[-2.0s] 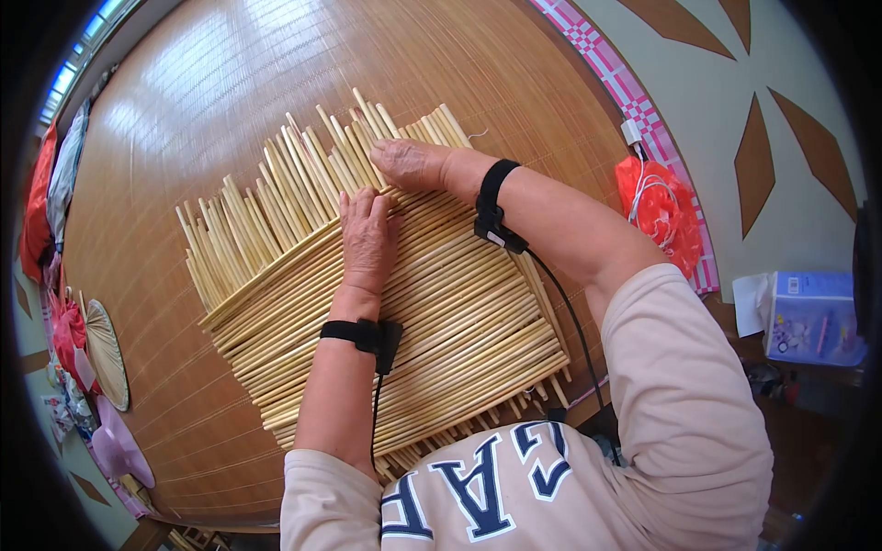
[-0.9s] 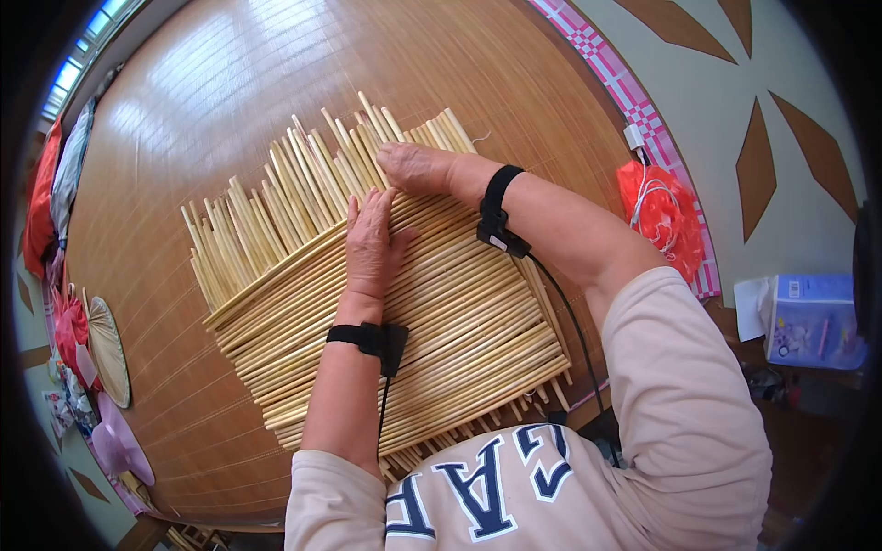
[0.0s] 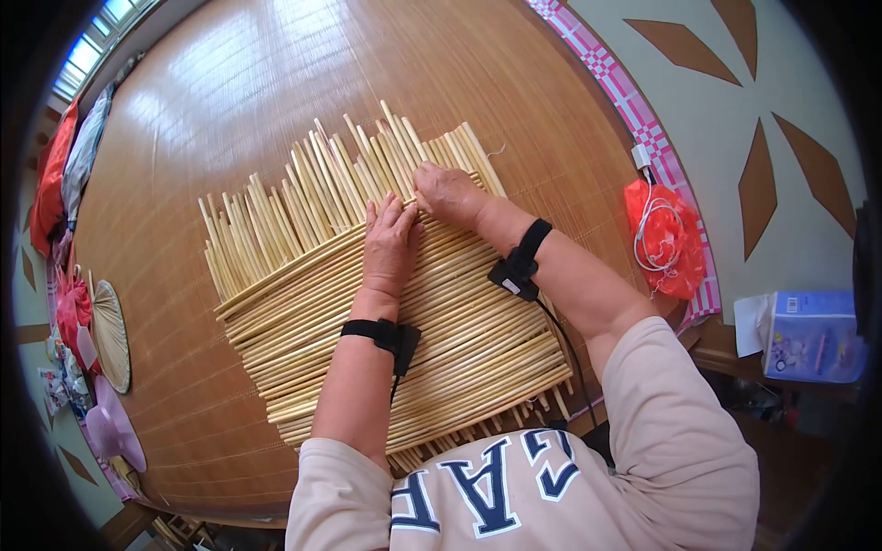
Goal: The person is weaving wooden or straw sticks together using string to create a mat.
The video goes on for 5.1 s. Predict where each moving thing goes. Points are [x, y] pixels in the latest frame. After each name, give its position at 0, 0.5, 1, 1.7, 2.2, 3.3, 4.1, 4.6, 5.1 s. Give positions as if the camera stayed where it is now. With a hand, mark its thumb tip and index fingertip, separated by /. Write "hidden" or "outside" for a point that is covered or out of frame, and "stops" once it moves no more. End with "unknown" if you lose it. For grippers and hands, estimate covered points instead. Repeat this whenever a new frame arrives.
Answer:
left hand: [417, 222]/[415, 199] [417, 220]/[405, 191] [416, 217]/[406, 193] [401, 216]/[385, 181] [305, 298]/[275, 269] [378, 258]/[337, 225] [273, 297]/[251, 269] [288, 302]/[265, 274] [284, 293]/[271, 273]
right hand: [417, 189]/[421, 183] [419, 193]/[424, 182] [442, 178]/[439, 167] [419, 243]/[422, 193] [420, 242]/[421, 194] [345, 213]/[352, 209] [294, 243]/[282, 239] [280, 257]/[281, 251] [282, 258]/[280, 251]

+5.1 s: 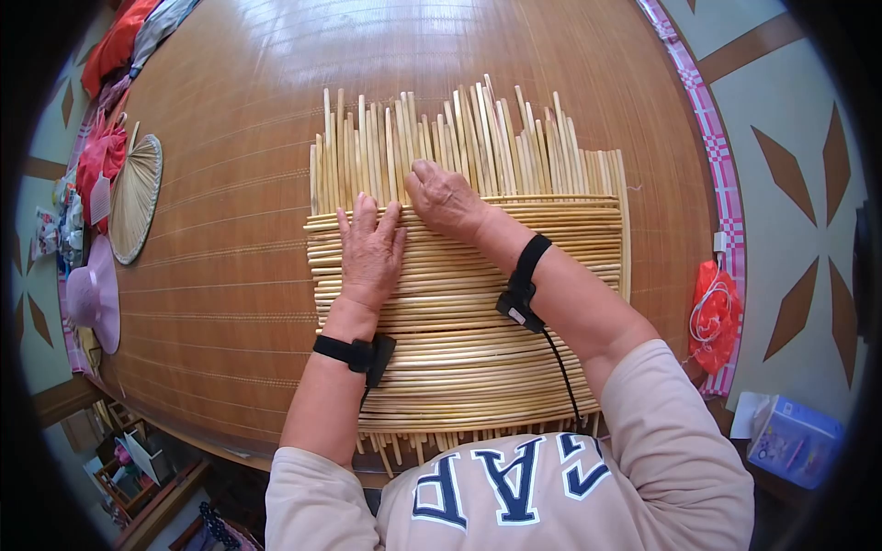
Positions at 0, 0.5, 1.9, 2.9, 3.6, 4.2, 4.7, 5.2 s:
left hand: [403, 227]/[398, 201] [404, 226]/[398, 202] [501, 213]/[497, 190] [492, 186]/[483, 184] [499, 196]/[490, 198] [495, 204]/[479, 201] [498, 206]/[488, 204] [499, 207]/[491, 204]
right hand: [418, 191]/[417, 183] [487, 162]/[484, 145] [500, 185]/[506, 184] [512, 192]/[516, 188] [518, 196]/[521, 194] [515, 207]/[517, 203] [508, 200]/[507, 199] [505, 203]/[503, 201]

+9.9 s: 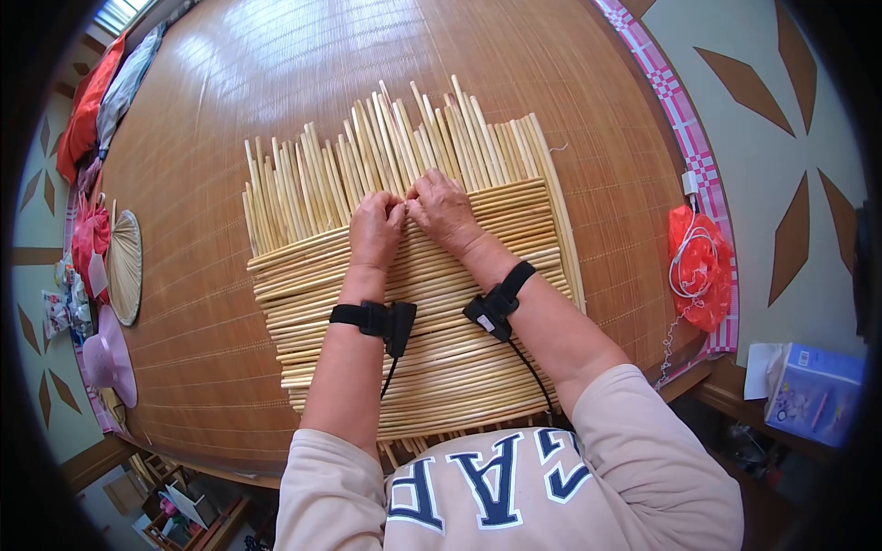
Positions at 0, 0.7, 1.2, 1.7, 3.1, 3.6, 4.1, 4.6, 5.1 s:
right hand: [411, 200]/[416, 192] [414, 190]/[418, 190] [416, 186]/[419, 188] [407, 219]/[411, 216] [419, 202]/[420, 200] [416, 211]/[419, 211] [413, 203]/[416, 203] [414, 209]/[418, 208] [413, 211]/[417, 208]

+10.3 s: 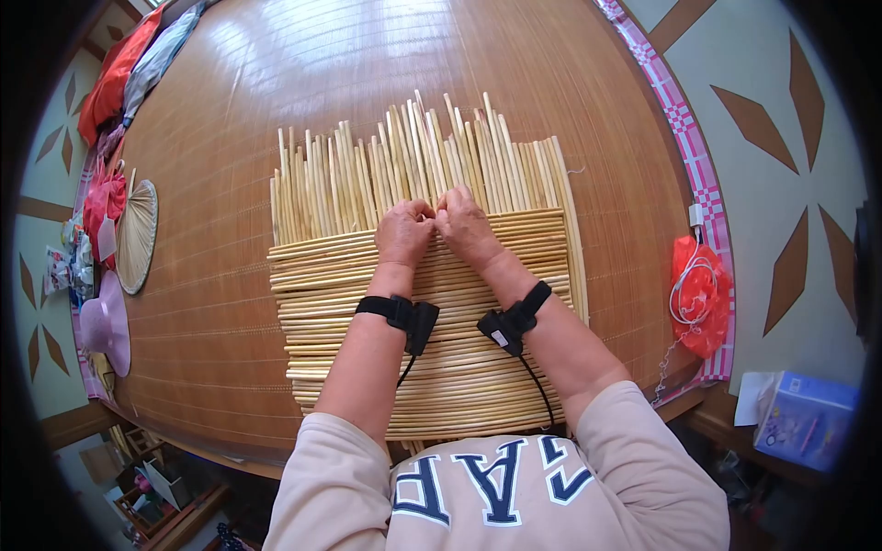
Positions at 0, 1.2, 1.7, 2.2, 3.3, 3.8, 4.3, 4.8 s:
left hand: [435, 213]/[425, 212] [431, 218]/[429, 215] [428, 218]/[425, 213] [433, 222]/[426, 196] [478, 227]/[478, 227] [476, 229]/[480, 223] [481, 225]/[485, 215] [483, 227]/[486, 217]
right hand: [440, 209]/[441, 203] [442, 205]/[443, 208] [444, 203]/[443, 204] [537, 189]/[531, 186] [503, 229]/[501, 220] [503, 221]/[505, 221] [503, 201]/[504, 192] [500, 211]/[504, 208]

